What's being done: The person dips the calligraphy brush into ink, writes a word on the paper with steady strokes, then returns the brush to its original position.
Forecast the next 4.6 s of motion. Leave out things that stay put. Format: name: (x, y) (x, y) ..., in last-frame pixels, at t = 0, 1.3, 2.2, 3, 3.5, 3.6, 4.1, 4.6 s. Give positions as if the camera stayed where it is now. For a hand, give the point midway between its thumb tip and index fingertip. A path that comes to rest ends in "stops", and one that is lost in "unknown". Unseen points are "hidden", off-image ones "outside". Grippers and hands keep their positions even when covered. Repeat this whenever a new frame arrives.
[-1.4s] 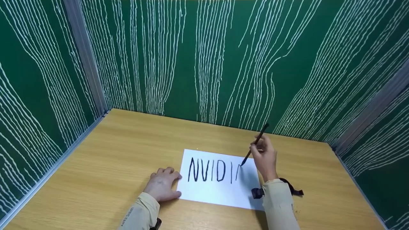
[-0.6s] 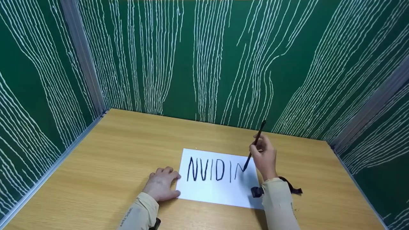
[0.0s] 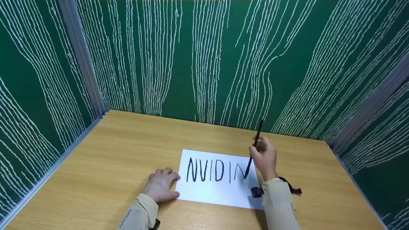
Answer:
right hand: (260, 141) (261, 140) (263, 140) (268, 140) stops

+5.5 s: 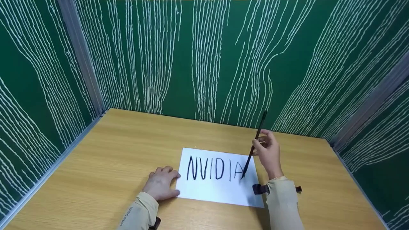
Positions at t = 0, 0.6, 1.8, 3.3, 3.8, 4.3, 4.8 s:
black calligraphy brush: (254, 144) (255, 142) (265, 148) (290, 162) (290, 162) (289, 167) (288, 170)
right hand: (264, 135) (266, 133) (276, 138) (298, 147) (296, 152) (294, 160) (292, 164)

